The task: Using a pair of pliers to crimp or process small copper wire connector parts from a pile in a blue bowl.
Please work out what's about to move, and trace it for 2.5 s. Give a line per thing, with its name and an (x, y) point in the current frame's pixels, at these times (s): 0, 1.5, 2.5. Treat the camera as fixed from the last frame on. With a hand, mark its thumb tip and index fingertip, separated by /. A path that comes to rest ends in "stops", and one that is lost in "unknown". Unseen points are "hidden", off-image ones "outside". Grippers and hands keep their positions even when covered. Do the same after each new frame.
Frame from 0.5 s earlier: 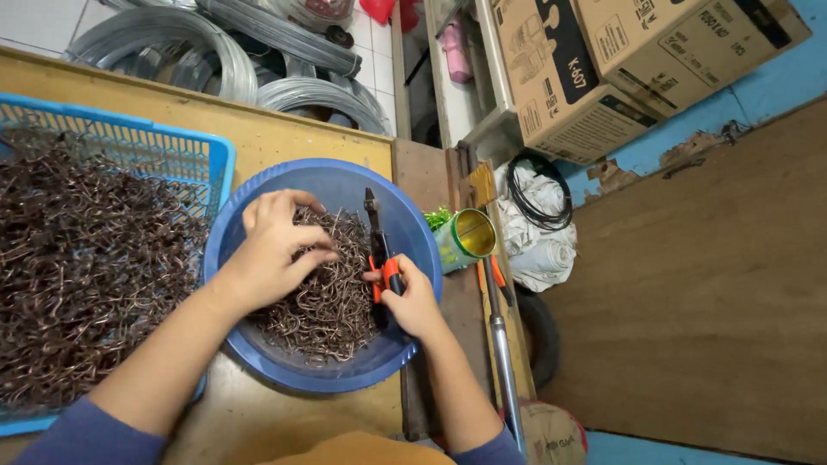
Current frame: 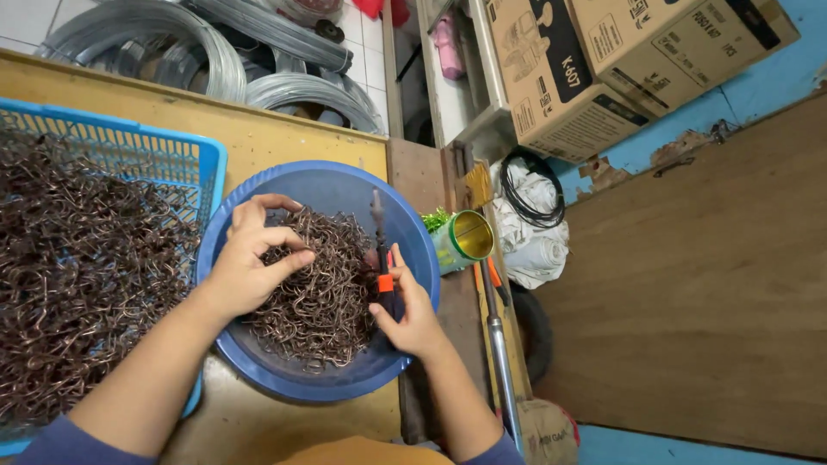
pliers with orange and black handles: (384, 262) (354, 268) (355, 262)
right hand: (371, 302)/(384, 284) (358, 310)/(364, 290) (360, 298)/(372, 253)

